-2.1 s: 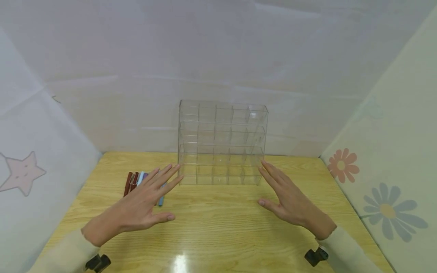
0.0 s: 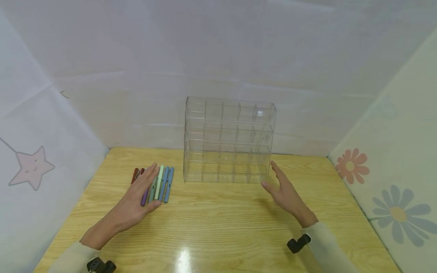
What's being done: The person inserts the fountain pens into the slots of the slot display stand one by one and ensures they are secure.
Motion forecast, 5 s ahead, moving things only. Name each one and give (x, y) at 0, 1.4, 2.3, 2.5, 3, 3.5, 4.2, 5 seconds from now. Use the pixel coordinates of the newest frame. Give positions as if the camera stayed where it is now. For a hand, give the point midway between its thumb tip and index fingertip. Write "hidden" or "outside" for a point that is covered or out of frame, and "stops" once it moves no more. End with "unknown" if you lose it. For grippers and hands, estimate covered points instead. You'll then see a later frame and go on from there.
right hand: (262, 171) (259, 168) (257, 165) (257, 166) (254, 167) stops

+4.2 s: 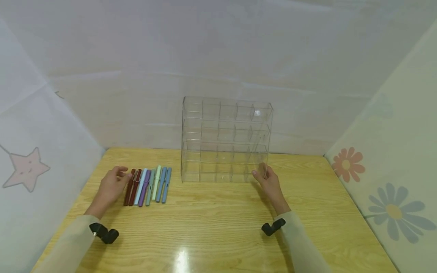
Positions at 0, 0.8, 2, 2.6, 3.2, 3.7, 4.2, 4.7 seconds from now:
dark red fountain pen: (129, 187) (130, 187) (125, 187) (115, 183) (121, 175) (129, 174) (139, 173) (145, 171)
left hand: (124, 171) (125, 174) (121, 177) (108, 167) (116, 157) (122, 157) (131, 158) (138, 158)

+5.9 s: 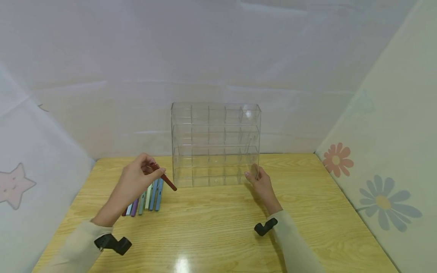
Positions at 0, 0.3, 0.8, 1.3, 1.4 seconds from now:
dark red fountain pen: (164, 177) (172, 176) (181, 174) (198, 172) (200, 171)
left hand: (155, 168) (162, 168) (171, 166) (187, 166) (189, 165)

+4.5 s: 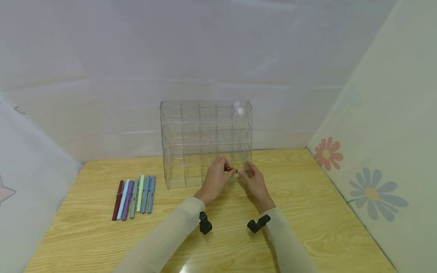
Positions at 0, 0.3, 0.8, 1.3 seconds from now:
left hand: (227, 171) (226, 172) (222, 171) (211, 173)

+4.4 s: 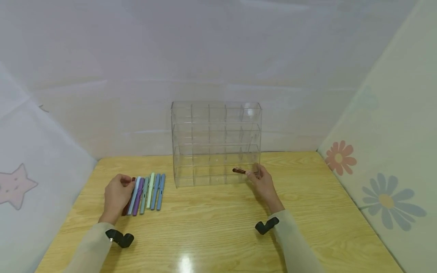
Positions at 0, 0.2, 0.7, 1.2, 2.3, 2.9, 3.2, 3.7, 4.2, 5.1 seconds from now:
dark red fountain pen: (129, 196) (129, 196) (127, 198) (122, 197) (120, 187) (128, 179) (130, 178) (140, 175) (150, 175) (173, 168)
left hand: (127, 181) (125, 181) (122, 181) (119, 179) (117, 168) (122, 162) (123, 161) (131, 161) (141, 161) (160, 160)

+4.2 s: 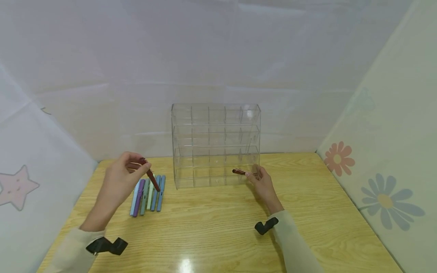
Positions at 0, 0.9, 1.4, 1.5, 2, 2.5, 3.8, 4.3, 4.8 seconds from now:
dark red fountain pen: (150, 175) (173, 169) (185, 170) (188, 171) (197, 169) (207, 170) (221, 172) (225, 173) (226, 173)
left hand: (141, 162) (161, 161) (173, 165) (176, 166) (187, 167) (198, 168) (215, 172) stops

